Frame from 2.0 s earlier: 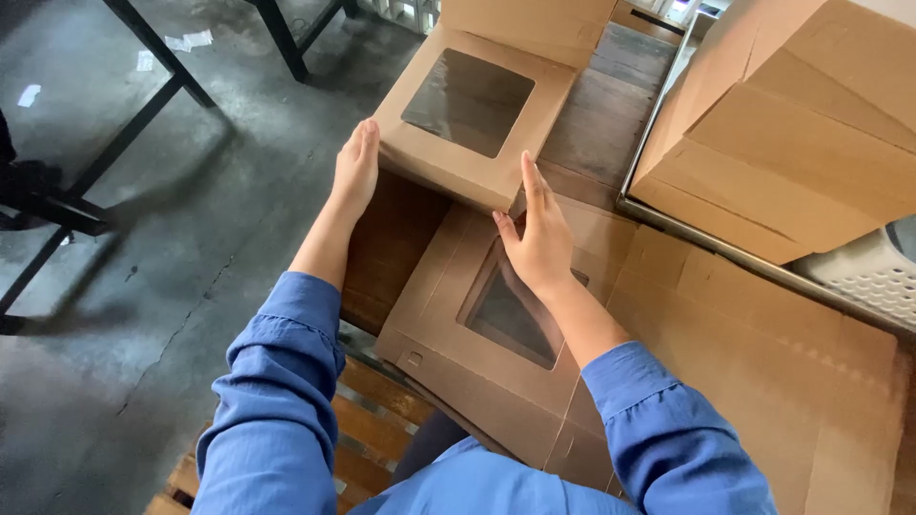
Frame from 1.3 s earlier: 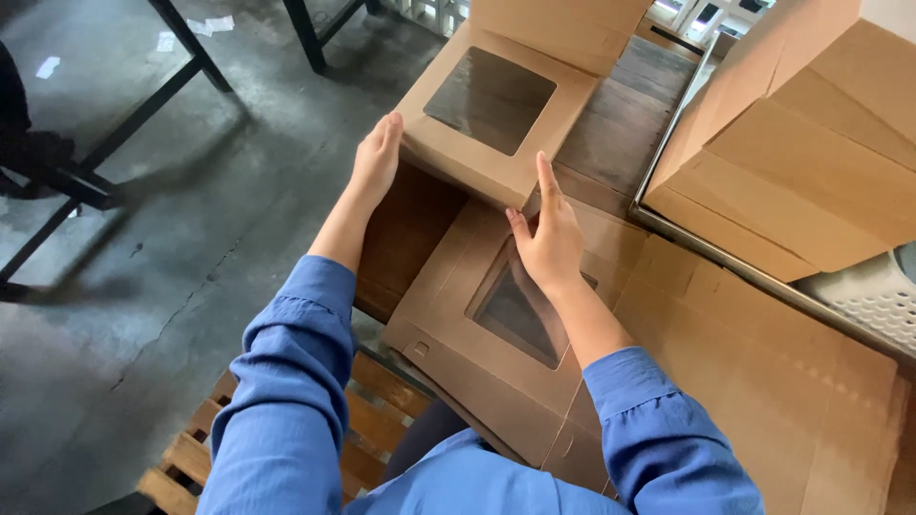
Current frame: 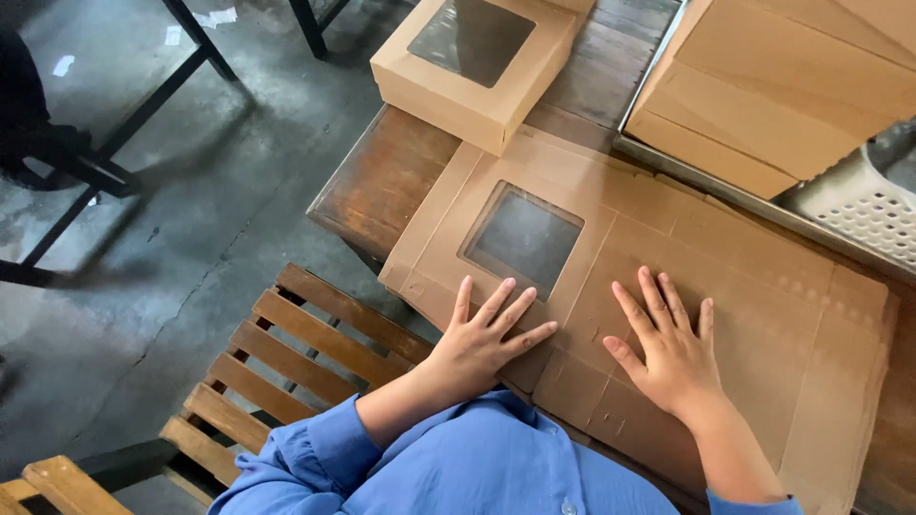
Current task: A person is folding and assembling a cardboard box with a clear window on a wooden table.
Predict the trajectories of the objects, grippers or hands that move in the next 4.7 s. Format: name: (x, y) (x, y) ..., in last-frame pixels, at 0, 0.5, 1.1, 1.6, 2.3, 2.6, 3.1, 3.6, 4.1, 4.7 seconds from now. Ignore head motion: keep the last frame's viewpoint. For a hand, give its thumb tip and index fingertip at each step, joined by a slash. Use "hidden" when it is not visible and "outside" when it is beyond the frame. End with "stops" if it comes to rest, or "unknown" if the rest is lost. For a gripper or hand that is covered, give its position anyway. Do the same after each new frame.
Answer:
flat cardboard box blank with window: (623, 308) (623, 308) (632, 313) (630, 320) (642, 340) (642, 342) (646, 348) (659, 338) stops
stack of flat cardboard box blanks: (623, 313) (623, 313) (632, 318) (630, 325) (643, 346) (644, 350) (654, 356) (678, 354) stops
left hand: (494, 371)/(553, 326) (516, 368)/(566, 354) (528, 363)/(557, 341) (535, 377)/(565, 355) (548, 404)/(580, 379) (551, 409)/(584, 385) (556, 403)/(592, 389) (563, 401)/(595, 385) (563, 468)/(592, 383) (565, 467)/(587, 379)
right hand: (606, 339)/(615, 287) (617, 362)/(627, 308) (485, 207)/(483, 165) (490, 187)/(496, 157) (552, 192)/(572, 167) (560, 197)/(581, 182) (581, 209)/(600, 186) (627, 346)/(634, 290) (618, 500)/(639, 418) (634, 509)/(628, 426)

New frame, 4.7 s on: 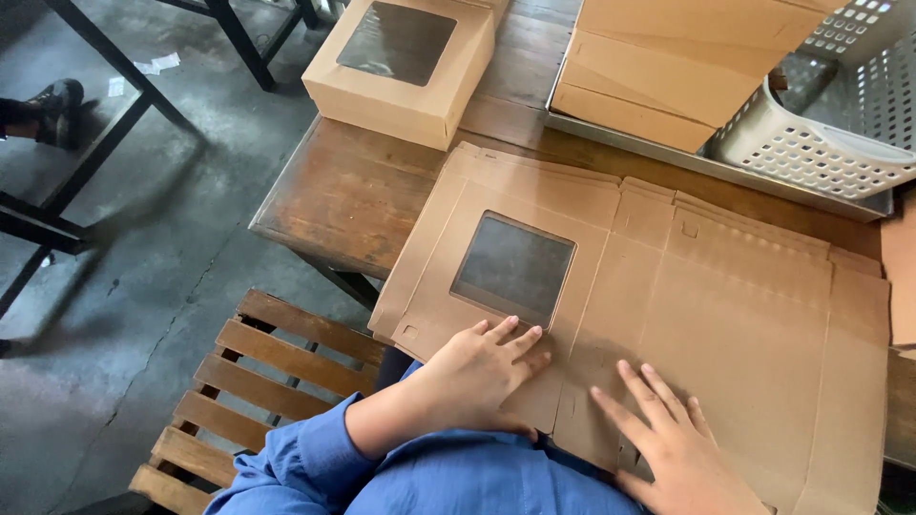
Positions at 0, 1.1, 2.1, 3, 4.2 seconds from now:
flat cardboard box blank with window: (627, 308) (625, 298) (638, 308) (652, 321) (669, 343)
left hand: (534, 442)/(546, 352) (520, 410)/(547, 354) (531, 353)/(551, 341) (399, 333)/(427, 300) (438, 295)/(437, 256)
right hand: (613, 476)/(594, 392) (630, 410)/(619, 406) (621, 470)/(633, 390) outside/(805, 446) outside

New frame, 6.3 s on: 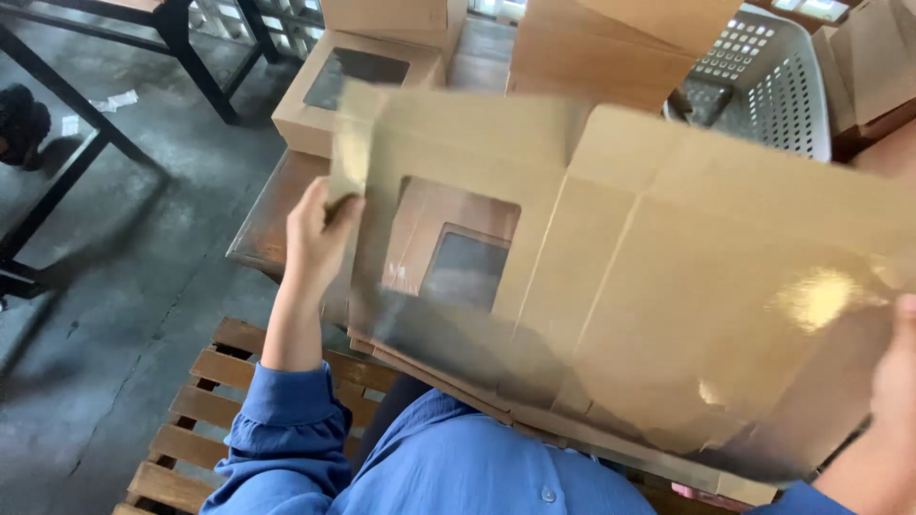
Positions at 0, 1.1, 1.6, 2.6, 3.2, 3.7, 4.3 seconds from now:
flat cardboard box blank with window: (601, 279) (550, 302) (543, 296) (543, 299) (542, 293) stops
left hand: (357, 202)/(357, 192) (557, 363)/(568, 305) (558, 362)/(568, 306) (560, 360)/(567, 303) stops
right hand: (909, 299)/(910, 309) (758, 355)/(725, 319) (622, 308)/(650, 267) (630, 375)/(656, 327) (636, 258)/(667, 227) (628, 369)/(658, 323) (628, 247)/(659, 220)

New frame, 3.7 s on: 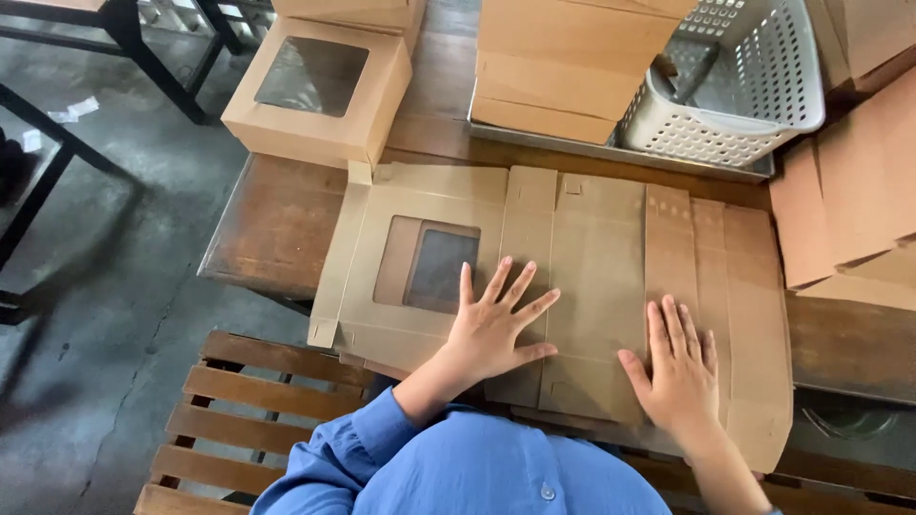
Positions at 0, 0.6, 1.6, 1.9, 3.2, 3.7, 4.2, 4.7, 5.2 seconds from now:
right hand: (626, 356)/(654, 306) (618, 228)/(649, 196) (615, 265)/(647, 220) (628, 234)/(654, 197) (681, 307)/(698, 252) (635, 264)/(670, 209) (638, 238)/(662, 195) (701, 188)/(718, 173) (682, 210)/(685, 241)

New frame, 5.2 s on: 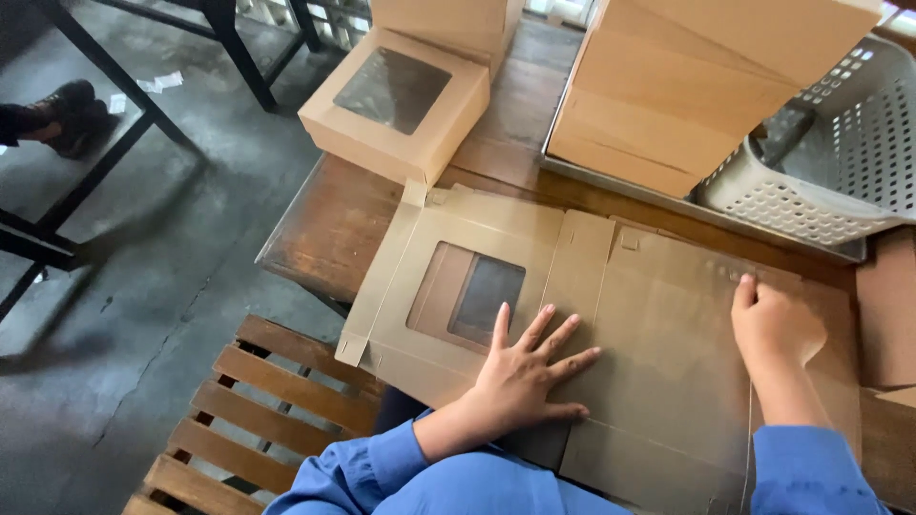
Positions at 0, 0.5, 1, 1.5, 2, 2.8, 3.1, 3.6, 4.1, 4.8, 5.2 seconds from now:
left hand: (587, 417)/(599, 349) (586, 415)/(600, 348) (586, 415)/(600, 348) (588, 414)/(600, 347) (588, 414)/(599, 347) (590, 414)/(601, 347) (595, 412)/(603, 343) (601, 399)/(601, 332) stops
right hand: (754, 279)/(749, 310) (776, 296)/(772, 331) (751, 313)/(808, 322) (755, 309)/(808, 317) (813, 322)/(813, 316) (760, 338)/(781, 322) (741, 423)/(764, 387) (759, 496)/(808, 464) (796, 498)/(823, 474) (752, 364)/(796, 348) (796, 356)/(834, 347)

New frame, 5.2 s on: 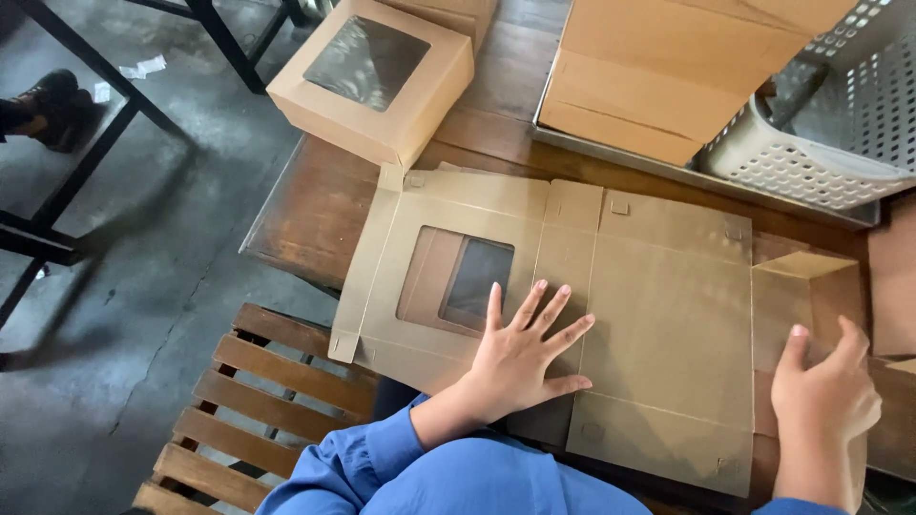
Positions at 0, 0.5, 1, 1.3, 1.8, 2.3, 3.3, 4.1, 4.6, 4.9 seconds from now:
right hand: (801, 331)/(842, 321) (764, 329)/(787, 320) (733, 334)/(759, 313) (776, 322)/(797, 302) (755, 336)/(781, 300) (727, 354)/(756, 315) (781, 371)/(790, 344) (734, 296)/(798, 248) (732, 284)/(760, 259) (752, 259)/(760, 290)

